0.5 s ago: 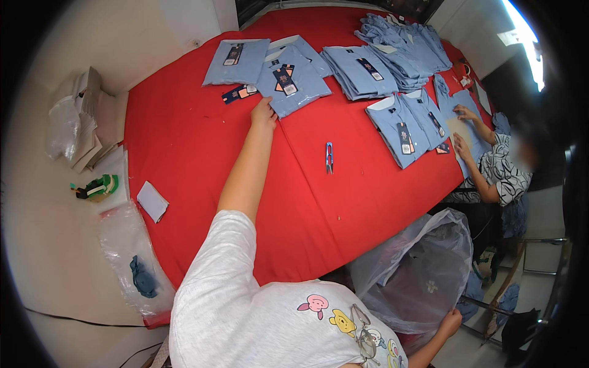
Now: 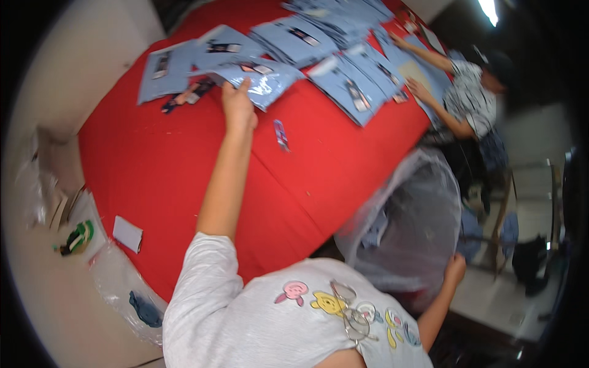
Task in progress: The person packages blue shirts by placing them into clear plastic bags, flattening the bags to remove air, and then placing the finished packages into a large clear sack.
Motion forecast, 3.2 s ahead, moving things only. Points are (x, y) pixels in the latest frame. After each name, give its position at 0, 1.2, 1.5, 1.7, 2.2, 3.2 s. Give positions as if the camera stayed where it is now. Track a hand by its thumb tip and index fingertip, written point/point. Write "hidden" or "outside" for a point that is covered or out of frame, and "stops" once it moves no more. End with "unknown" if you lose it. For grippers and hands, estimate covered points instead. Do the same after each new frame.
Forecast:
blue shirt in clear plastic bag: (257, 78) (372, 226) (372, 226) (372, 226) (372, 226) hidden
blue shirt in clear plastic bag: (225, 47) (225, 47) (225, 47) (219, 43) (356, 93) (379, 222)
large clear plastic sack: (405, 230) (403, 223) stops
left hand: (249, 77)/(245, 71) (228, 95)/(233, 94) (219, 69)/(220, 73) (218, 60)/(218, 63) (283, 82)/(282, 71) (302, 146)/(307, 147)
right hand: (452, 254)/(453, 255) (450, 252)/(452, 252) (450, 253)/(452, 254) (450, 250)/(452, 253) (449, 240)/(450, 241) (447, 253)/(448, 251)

